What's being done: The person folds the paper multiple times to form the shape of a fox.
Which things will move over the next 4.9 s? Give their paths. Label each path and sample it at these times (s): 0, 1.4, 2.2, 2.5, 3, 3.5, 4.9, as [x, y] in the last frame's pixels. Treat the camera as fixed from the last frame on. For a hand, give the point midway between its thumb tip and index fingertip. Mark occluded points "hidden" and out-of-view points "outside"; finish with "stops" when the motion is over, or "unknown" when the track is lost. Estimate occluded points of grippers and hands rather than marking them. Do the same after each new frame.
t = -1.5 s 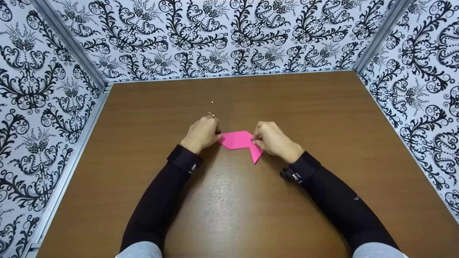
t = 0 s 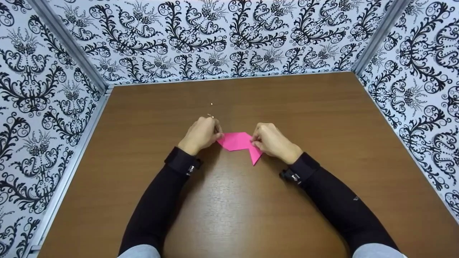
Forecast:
pink origami paper: [242, 143] [246, 144] [249, 147] stops
left hand: [223, 137] [238, 146] [246, 155] [246, 156] [245, 155] [245, 156] [243, 161]

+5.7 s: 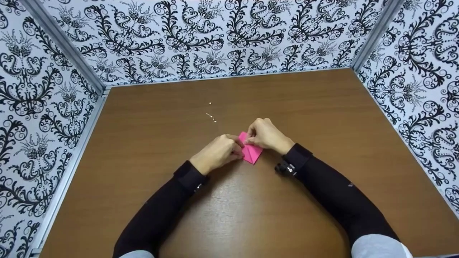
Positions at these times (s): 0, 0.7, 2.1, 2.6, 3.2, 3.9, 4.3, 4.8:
left hand: [245, 159] [241, 141] [239, 145] [236, 149] [232, 155] [230, 158] [230, 158] [245, 163]

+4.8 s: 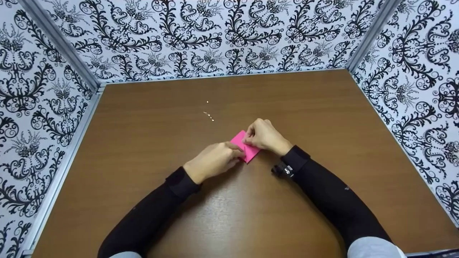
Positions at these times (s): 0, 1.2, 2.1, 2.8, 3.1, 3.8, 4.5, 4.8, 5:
pink origami paper: [245, 146] [246, 146] [247, 135] [247, 116] [243, 114] [239, 119] [238, 130] stops
left hand: [243, 162] [246, 164] [243, 155] [229, 135] [224, 132] [216, 124] [219, 128] [220, 129] [224, 132]
right hand: [247, 143] [243, 134] [247, 121] [251, 106] [249, 108] [247, 124] [245, 144] stops

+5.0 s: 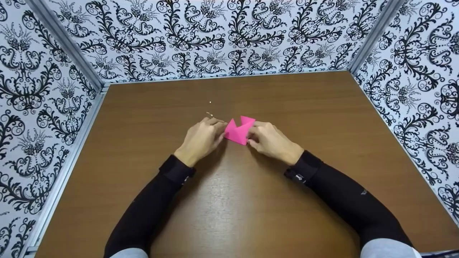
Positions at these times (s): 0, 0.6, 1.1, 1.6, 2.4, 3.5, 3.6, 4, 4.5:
left hand: [227, 132] [235, 145] [234, 149] [235, 149] [235, 149] [235, 148] [235, 149] [235, 149] [238, 143]
right hand: [249, 142] [250, 133] [246, 138] [246, 143] [253, 131] [259, 123] [257, 126] [250, 138] [248, 141]

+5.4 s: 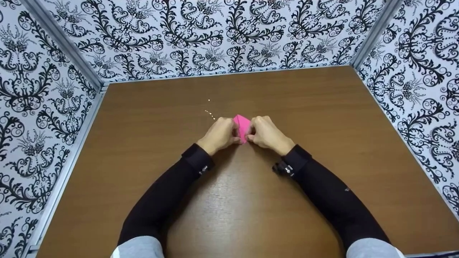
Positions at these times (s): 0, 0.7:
left hand: [242, 142] [228, 134]

